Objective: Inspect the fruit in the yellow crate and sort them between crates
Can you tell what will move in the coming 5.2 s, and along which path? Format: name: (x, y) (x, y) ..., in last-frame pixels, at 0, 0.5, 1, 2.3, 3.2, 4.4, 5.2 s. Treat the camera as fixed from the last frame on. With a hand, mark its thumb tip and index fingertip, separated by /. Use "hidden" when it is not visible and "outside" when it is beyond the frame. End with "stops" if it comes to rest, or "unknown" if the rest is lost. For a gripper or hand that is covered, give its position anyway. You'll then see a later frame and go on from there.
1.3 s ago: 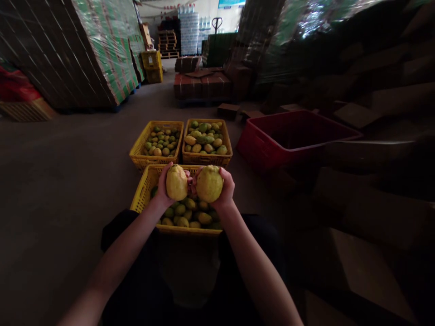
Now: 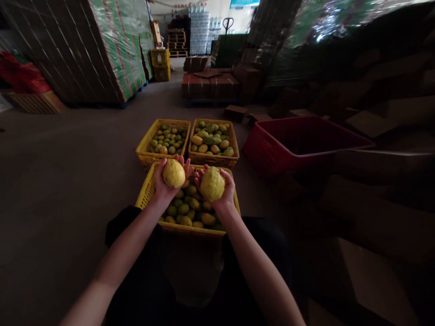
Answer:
small yellow papaya: (174, 174) (186, 184) (185, 181) (182, 160) (183, 163) (177, 164) (184, 165)
large yellow-green papaya: (213, 185) (206, 186) (202, 182) (204, 162) (200, 164) (215, 168) (210, 170)
left hand: (166, 160)/(175, 158) (178, 169)/(185, 168) (175, 171)/(179, 168) (189, 167)/(176, 149) (189, 171)/(179, 150) (167, 150)/(174, 143) (176, 157)/(184, 145)
right hand: (218, 170)/(210, 167) (210, 172)/(206, 174) (213, 176)/(209, 175) (198, 171)/(210, 154) (196, 173)/(202, 153) (228, 161)/(221, 150) (220, 163)/(215, 149)

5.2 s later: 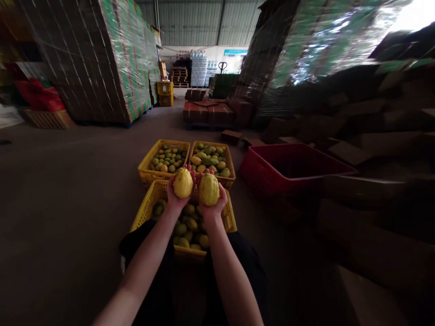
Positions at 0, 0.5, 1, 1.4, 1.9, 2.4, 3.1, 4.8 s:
small yellow papaya: (183, 183) (184, 199) (179, 175) (176, 157) stops
large yellow-green papaya: (209, 189) (217, 189) (224, 189) (208, 205) (217, 180) (222, 167) stops
left hand: (178, 175)/(185, 165) (180, 193)/(189, 193) unknown
right hand: (218, 183)/(213, 171) (225, 184)/(220, 174) (231, 185)/(227, 176) (213, 198)/(208, 193) unknown

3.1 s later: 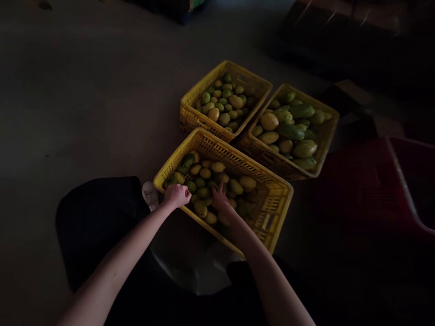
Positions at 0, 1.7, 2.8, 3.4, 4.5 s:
small yellow-green papaya: hidden (347, 240) (286, 199) (341, 233) (332, 230)
bumpy dark green papaya: hidden hidden (253, 150) (286, 200) (296, 203)
right hand: (216, 188)/(219, 187) (371, 225)/(353, 223) (297, 183)/(287, 185) (361, 227)/(340, 208) (345, 217)/(326, 203)

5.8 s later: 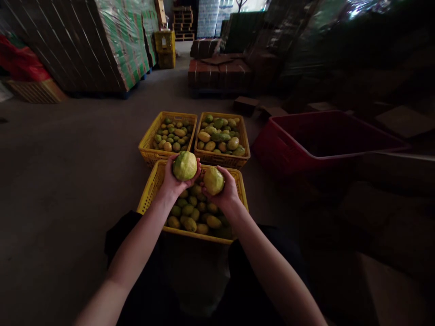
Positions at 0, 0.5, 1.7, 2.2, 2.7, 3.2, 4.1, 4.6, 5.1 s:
small yellow-green papaya: (213, 181) (217, 177) (206, 238) (192, 221) (180, 207) (170, 195) (177, 195) (181, 197) (177, 192)
bumpy dark green papaya: (185, 167) (194, 171) (170, 233) (184, 200) (186, 200) (192, 189) (200, 188) (205, 190) (207, 188)
left hand: (179, 154)/(192, 154) (184, 163)/(192, 159) (161, 212)/(172, 208) (176, 185)/(183, 179) (183, 179)/(190, 179) (159, 174)/(173, 175) (168, 186)/(174, 182) (178, 180)/(183, 183) (172, 180)/(178, 182)
right hand: (216, 167)/(209, 170) (221, 164)/(215, 167) (208, 225)/(203, 210) (186, 195)/(185, 182) (180, 213)/(181, 187) (184, 197)/(190, 176) (194, 178)/(201, 180) (207, 170)/(201, 178) (212, 170)/(208, 177)

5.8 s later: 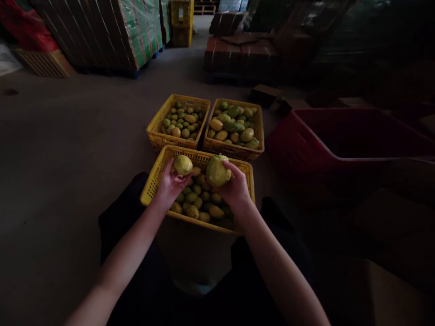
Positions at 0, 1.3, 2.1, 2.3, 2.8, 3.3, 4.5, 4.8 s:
small yellow-green papaya: (182, 166) (177, 174) (183, 175) (180, 177) (174, 177) (186, 182) (194, 178) (196, 172)
bumpy dark green papaya: (218, 171) (219, 175) (213, 175) (207, 174) (212, 184) (221, 186) (217, 188) (220, 190)
left hand: (174, 160)/(180, 159) (173, 162)/(183, 160) (178, 165)/(184, 166) (175, 169)/(182, 166) (167, 171)/(173, 164) (181, 172)/(189, 171) (188, 168)/(200, 173) (200, 173)/(194, 163)
right hand: (223, 161)/(218, 161) (225, 160)/(216, 163) (216, 163)/(213, 164) (213, 163)/(208, 165) (217, 176)/(213, 176) (231, 176)/(222, 175) (220, 182)/(219, 180) (215, 186)/(226, 181)

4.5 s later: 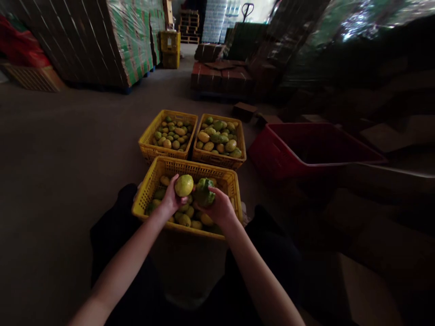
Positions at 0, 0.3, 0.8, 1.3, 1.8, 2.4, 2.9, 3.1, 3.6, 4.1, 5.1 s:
small yellow-green papaya: (184, 186) (185, 179) (180, 178) (177, 178) (178, 177) (179, 181) (180, 181) (175, 185) (174, 184) (179, 186) (178, 181)
bumpy dark green papaya: (205, 193) (207, 195) (207, 182) (204, 179) (201, 177) (198, 184) (200, 190) (201, 189) (204, 188) (204, 185) (203, 190)
left hand: (178, 176)/(189, 180) (189, 180)/(184, 171) (188, 181)/(177, 169) (170, 169)/(183, 175) (184, 185)/(176, 169) (180, 188)/(183, 173) (174, 173)/(180, 173) (168, 179)/(177, 176) (168, 179)/(178, 176) (173, 179)/(182, 178) (172, 171)/(178, 170)
right hand: (207, 187)/(207, 186) (203, 191)/(213, 186) (196, 185)/(212, 175) unknown

